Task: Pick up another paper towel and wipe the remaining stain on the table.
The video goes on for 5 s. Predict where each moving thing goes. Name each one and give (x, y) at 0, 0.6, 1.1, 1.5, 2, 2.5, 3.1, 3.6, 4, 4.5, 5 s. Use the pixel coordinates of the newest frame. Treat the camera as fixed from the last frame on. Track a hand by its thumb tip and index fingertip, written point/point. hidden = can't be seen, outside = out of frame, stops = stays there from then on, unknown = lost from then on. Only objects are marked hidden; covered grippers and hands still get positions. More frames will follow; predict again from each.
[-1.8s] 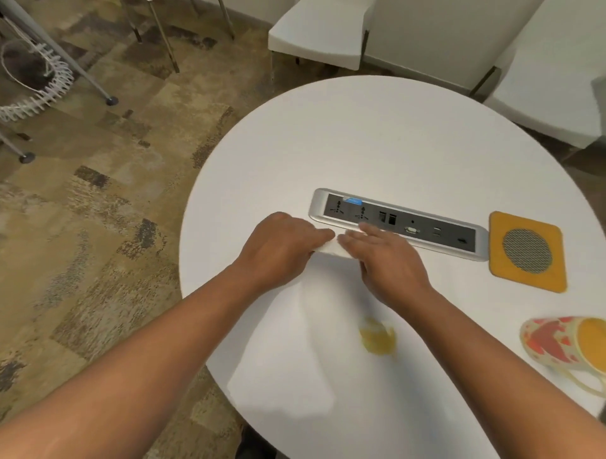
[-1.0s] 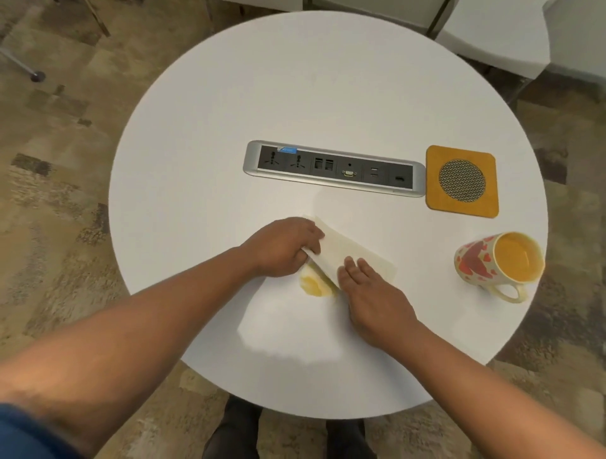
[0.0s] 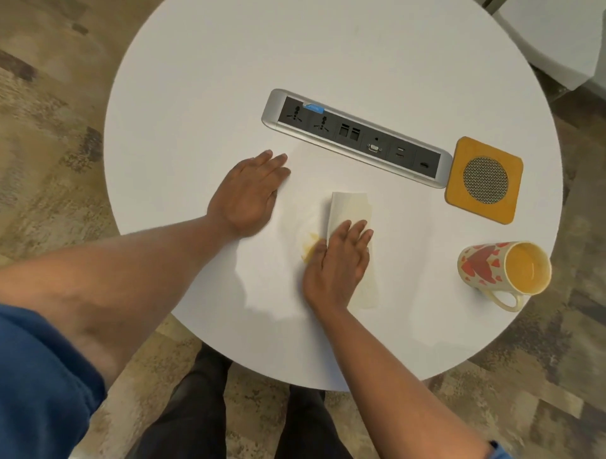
white paper towel: (352, 249) (322, 248) (319, 248) (317, 248) (311, 243) (311, 223) (302, 230) (299, 271) (361, 221) (357, 207) (280, 231)
right hand: (327, 244)/(350, 224) (303, 236)/(318, 208) (293, 234)/(317, 208) (290, 238)/(310, 206) (287, 233)/(313, 205) (295, 202)/(326, 186) (288, 231)/(305, 199) (307, 255)/(289, 245) (375, 212)/(367, 205) (368, 222)/(365, 209) (283, 227)/(275, 226)

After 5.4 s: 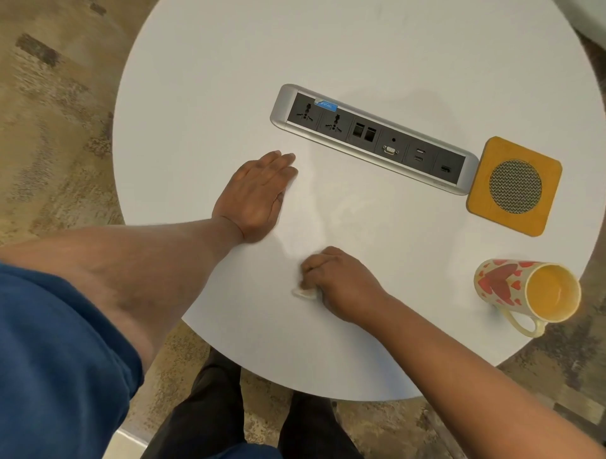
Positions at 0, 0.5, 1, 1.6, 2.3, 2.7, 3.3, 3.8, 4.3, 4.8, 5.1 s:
white paper towel: (305, 291) (379, 246) (386, 232) (367, 247) (340, 178) (281, 256) (369, 246) (360, 258) (362, 233) (289, 217) (285, 225)
right hand: (325, 285)/(307, 289) (391, 241)/(373, 226) (379, 245)/(389, 224) (377, 259)/(370, 255) (353, 189)/(335, 178) (303, 264)/(284, 261) (382, 247)/(381, 235) (365, 277)/(366, 270) (366, 238)/(363, 235) (300, 229)/(289, 218) (299, 245)/(286, 237)

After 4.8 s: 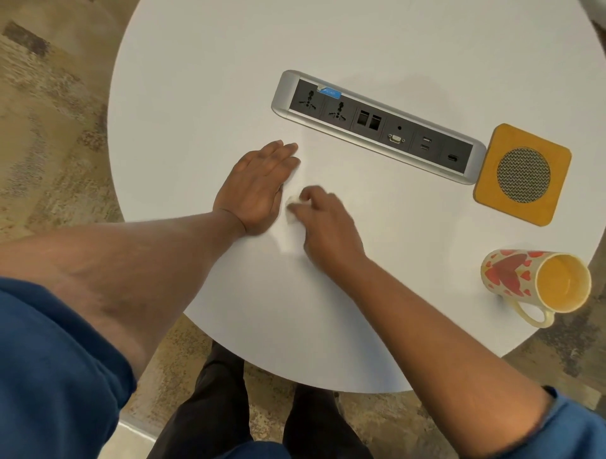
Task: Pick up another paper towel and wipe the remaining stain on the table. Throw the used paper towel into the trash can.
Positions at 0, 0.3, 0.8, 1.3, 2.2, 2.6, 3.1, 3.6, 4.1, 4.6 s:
white paper towel: (293, 208) (289, 217) (354, 271) (331, 271) (282, 246) (365, 307) (497, 393) (454, 362) hidden hidden
left hand: (274, 186)/(290, 161) (273, 185)/(290, 161) (272, 185)/(290, 161) (272, 185)/(291, 161) (273, 186)/(291, 161) (279, 185)/(293, 163) (370, 247)/(382, 229) (451, 284)/(456, 271) (455, 260)/(470, 260) (482, 199)/(496, 193)
right hand: (304, 221)/(293, 210) (303, 238)/(290, 230) (360, 285)/(354, 275) (341, 278)/(342, 280) (302, 261)/(283, 258) (374, 324)/(365, 314) (492, 392)/(496, 390) (456, 360)/(459, 360) (536, 360)/(537, 351) (569, 225)/(563, 222)

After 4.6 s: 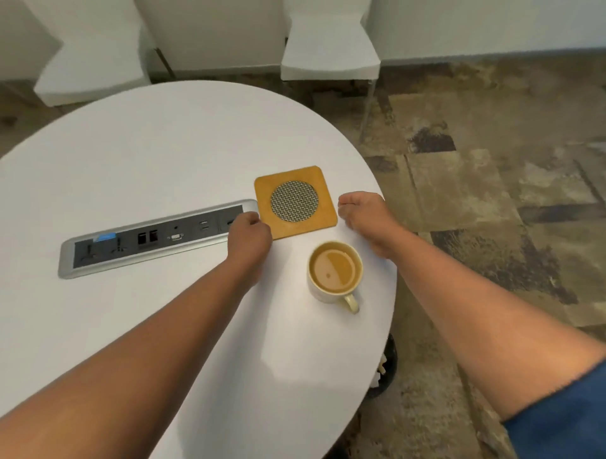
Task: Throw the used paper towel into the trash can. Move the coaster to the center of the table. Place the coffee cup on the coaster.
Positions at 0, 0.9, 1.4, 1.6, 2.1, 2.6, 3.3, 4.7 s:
square wooden coaster with mesh center: (294, 201) (177, 278) (167, 361) stops
coffee mug with red hearts: (334, 273) (334, 273) (334, 273) (334, 273) (334, 273) (334, 273) (330, 274) (150, 356)
left hand: (262, 239)/(265, 229) (126, 310)/(110, 304) (133, 384)/(114, 373) (133, 382)/(116, 370) (137, 379)/(118, 366) (235, 351)/(237, 314) (296, 319)/(303, 277) (92, 382)/(110, 361)
right hand: (343, 214)/(347, 213) (208, 290)/(219, 282) (186, 366)/(209, 360) (190, 363)/(211, 356) (195, 360)/(214, 351) (330, 340)/(343, 329) (341, 301)/(335, 309) (163, 389)/(146, 407)

